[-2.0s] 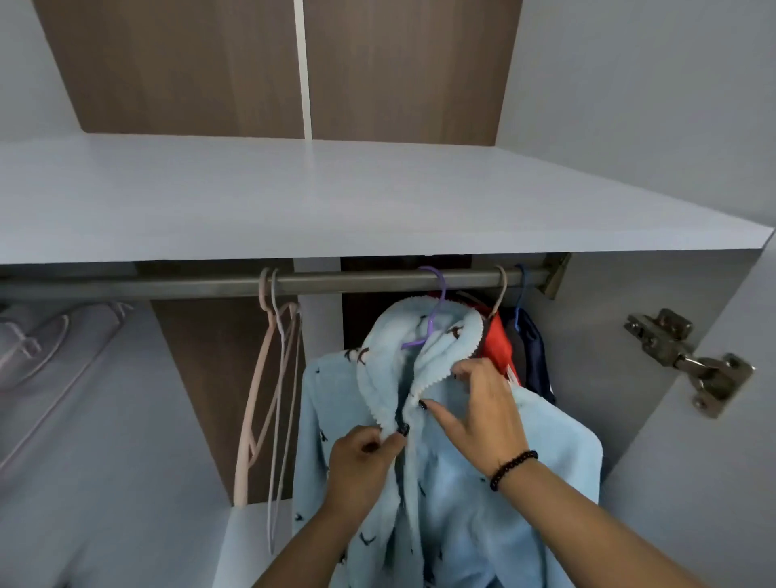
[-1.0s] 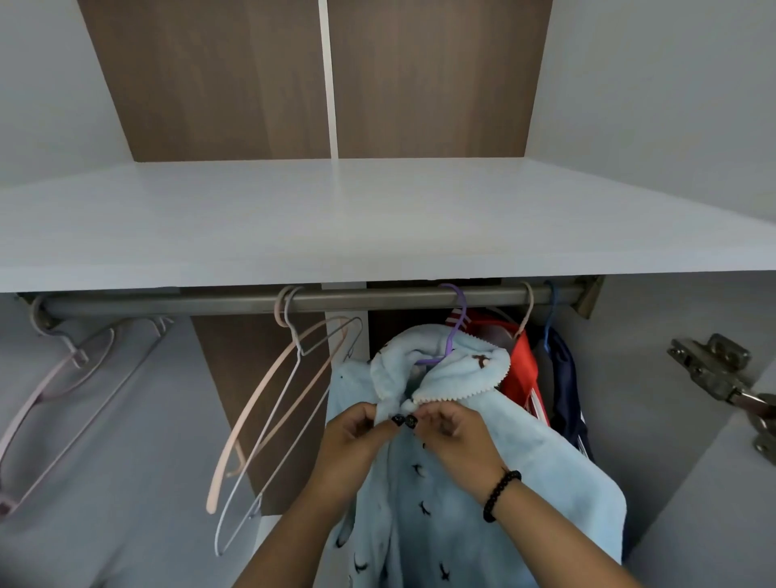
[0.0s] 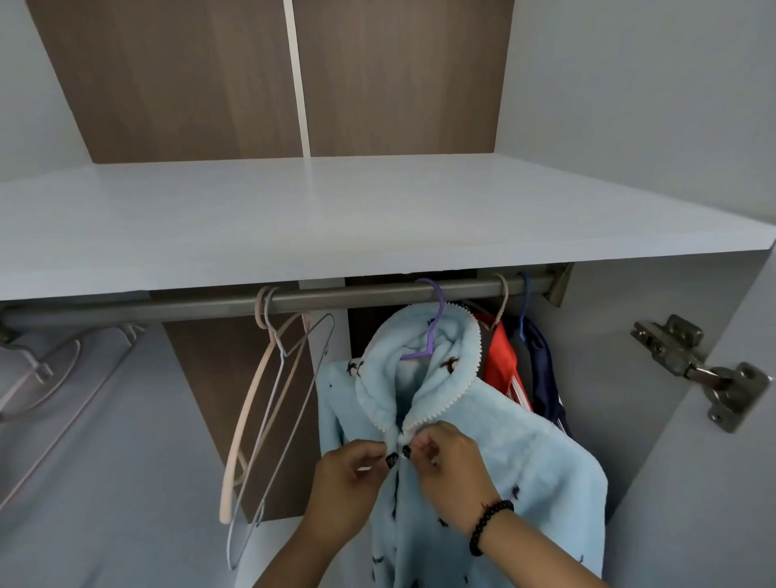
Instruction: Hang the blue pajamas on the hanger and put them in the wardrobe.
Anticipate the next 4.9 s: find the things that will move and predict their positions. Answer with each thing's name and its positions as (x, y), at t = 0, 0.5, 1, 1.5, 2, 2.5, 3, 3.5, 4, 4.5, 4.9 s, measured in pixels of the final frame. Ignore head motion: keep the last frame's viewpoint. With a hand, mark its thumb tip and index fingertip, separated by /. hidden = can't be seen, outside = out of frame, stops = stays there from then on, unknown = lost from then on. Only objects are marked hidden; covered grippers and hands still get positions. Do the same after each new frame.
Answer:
light blue pajama top on purple hanger: (449, 473) (445, 463) (453, 461) (455, 458) (449, 455) (451, 456) (445, 458) (444, 465) (454, 466) (438, 455) (447, 456)
left hand: (387, 462)/(395, 455) (388, 450)/(402, 438) (412, 441)/(408, 434) (436, 447)/(418, 445) (429, 448)/(413, 438) (411, 444)/(409, 428) (402, 427)/(394, 427) (414, 446)/(414, 449) (417, 426)/(423, 427) (376, 424)/(349, 408) (387, 401)/(368, 395)
right hand: (414, 446)/(410, 455) (416, 435)/(413, 443) (430, 434)/(415, 436) (426, 442)/(435, 444) (419, 435)/(428, 430) (416, 433)/(432, 422) (419, 447)/(434, 429) (440, 455)/(451, 445) (430, 436)/(430, 430) (429, 437)/(443, 426) (437, 436)/(448, 423)

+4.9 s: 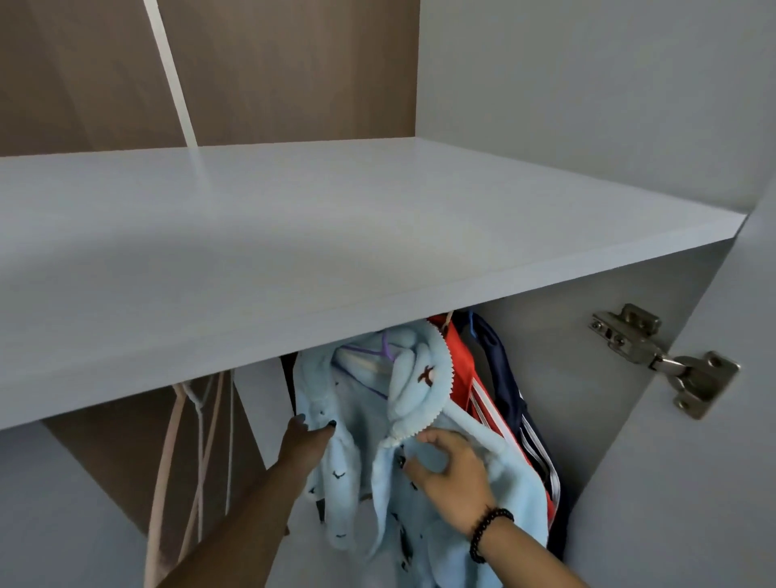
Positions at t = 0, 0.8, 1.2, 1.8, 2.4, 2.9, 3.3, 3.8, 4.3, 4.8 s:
light blue pajama top on purple hanger: (412, 473) (399, 492) (407, 500) (434, 475) (446, 480) (441, 486) (439, 484) (443, 482) (440, 482) (436, 485)
left hand: (335, 424)/(312, 419) (337, 477)/(316, 496) (357, 485)/(361, 496) (424, 460)/(431, 477) (409, 486)/(415, 493) (398, 491)/(428, 484) (391, 481)/(420, 470) (418, 486)/(423, 483) (400, 480)/(416, 472) (410, 477)/(426, 479)
right hand: (401, 460)/(410, 441) (386, 467)/(401, 480) (378, 465)/(395, 490) (438, 469)/(443, 480) (430, 463)/(430, 476) (439, 464)/(432, 478) (434, 468)/(432, 477) (439, 478)/(436, 492) (439, 470)/(432, 485) (440, 465)/(430, 483)

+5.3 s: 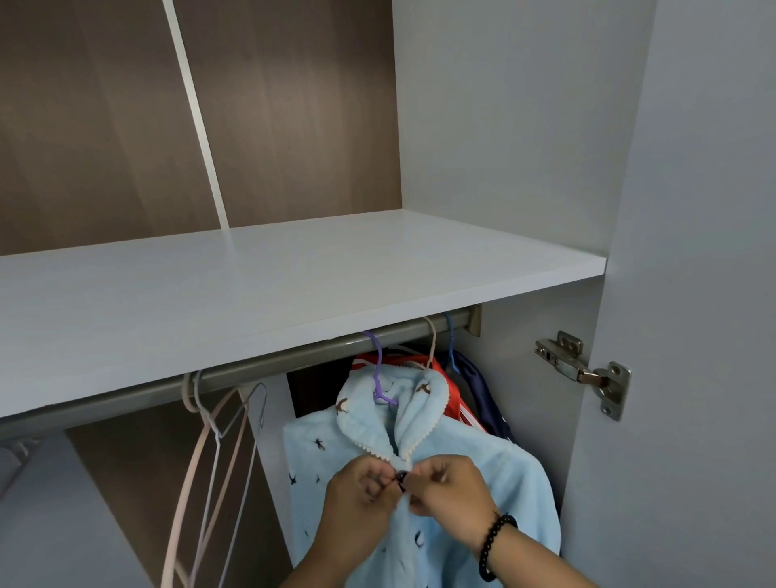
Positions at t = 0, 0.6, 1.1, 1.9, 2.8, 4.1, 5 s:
light blue pajama top on purple hanger: (417, 497) (408, 511) (408, 521) (403, 510) (412, 504) (406, 496) (391, 513)
left hand: (395, 488)/(394, 484) (373, 508)/(374, 498) (372, 507)/(369, 507) (382, 492)/(384, 490) (376, 479)/(384, 485) (368, 487)/(373, 509) (360, 516)/(356, 532)
right hand: (403, 478)/(406, 494) (379, 489)/(390, 503) (367, 490)/(382, 489) (393, 487)/(403, 496) (391, 484)/(403, 505) (384, 497)/(389, 519) (382, 546)/(378, 558)

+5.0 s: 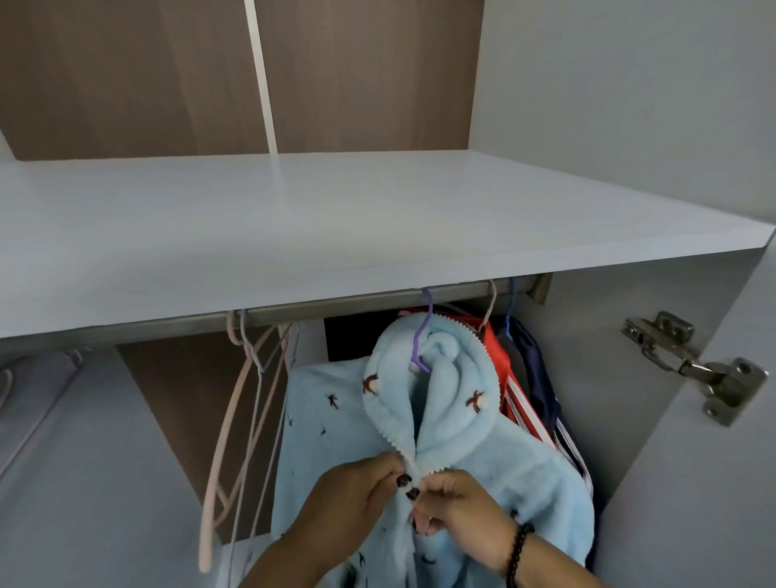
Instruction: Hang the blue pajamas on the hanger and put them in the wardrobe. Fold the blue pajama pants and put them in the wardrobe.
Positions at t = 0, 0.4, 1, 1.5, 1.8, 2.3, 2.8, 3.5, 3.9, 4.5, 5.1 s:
light blue pajama top on purple hanger: (424, 470) (437, 468) (433, 465) (427, 473) (424, 476) (426, 487) (452, 483) (439, 510) stops
left hand: (399, 472)/(394, 487) (389, 456)/(394, 441) (392, 340)/(391, 332) (378, 314)/(381, 311) (376, 336)/(368, 359) (380, 350)/(366, 337) (378, 435)/(373, 386) outside unknown
right hand: (416, 502)/(415, 516) (422, 512)/(412, 522) (445, 373)/(442, 375) (448, 357)/(445, 348) (450, 380)/(462, 414) (433, 401)/(445, 420) (469, 423)/(482, 418) outside unknown

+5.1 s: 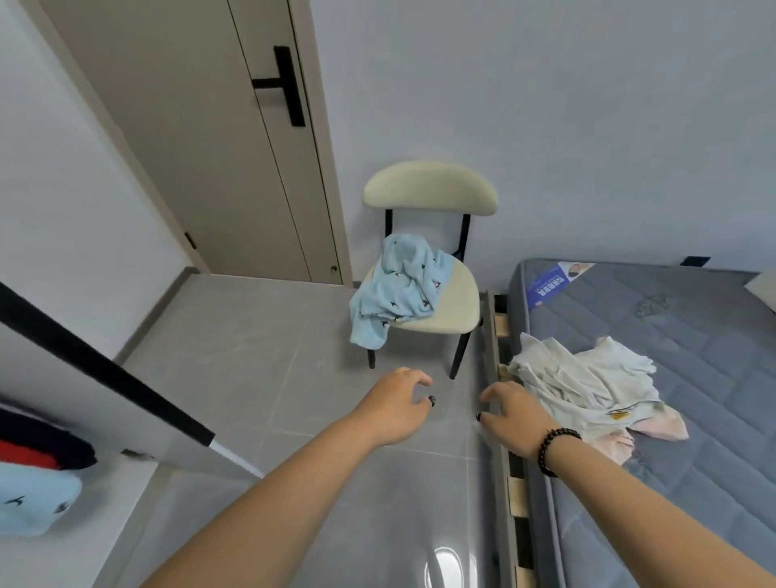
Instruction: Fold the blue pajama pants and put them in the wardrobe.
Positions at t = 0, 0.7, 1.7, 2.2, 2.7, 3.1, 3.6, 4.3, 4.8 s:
light blue pajama pants: (400, 286) (400, 286) (404, 283) (399, 277) (375, 241) (339, 210) (273, 261) (175, 540) outside
left hand: (426, 396)/(431, 380) (427, 302)/(430, 295) (378, 293)/(368, 292) (380, 271)/(381, 276) (356, 187)/(360, 187) (304, 108)/(303, 115) (282, 198)/(184, 149) outside outside
right hand: (480, 413)/(480, 398) (463, 314)/(463, 310) (406, 275)/(404, 274) (394, 270)/(391, 253) (377, 199)/(368, 177) (333, 132)/(317, 104) (146, 132)/(137, 125) (32, 313)/(22, 322) outside

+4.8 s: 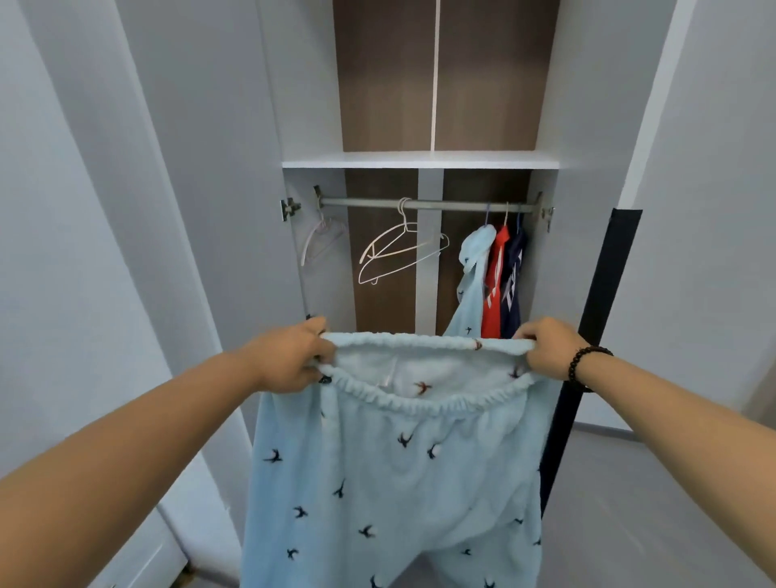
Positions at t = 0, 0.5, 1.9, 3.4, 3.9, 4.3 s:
light blue pajama pants: (400, 461) (378, 418) (379, 330) (369, 402) (378, 396) (395, 405)
left hand: (321, 373)/(322, 369) (278, 345)/(306, 355) (319, 227)/(318, 233) (361, 316)/(354, 302) (349, 322)/(359, 312) (363, 330)/(370, 322)
right hand: (530, 358)/(513, 355) (497, 344)/(460, 351) (496, 196)/(508, 205) (424, 337)/(439, 329) (423, 310)/(416, 300) (425, 316)/(426, 299)

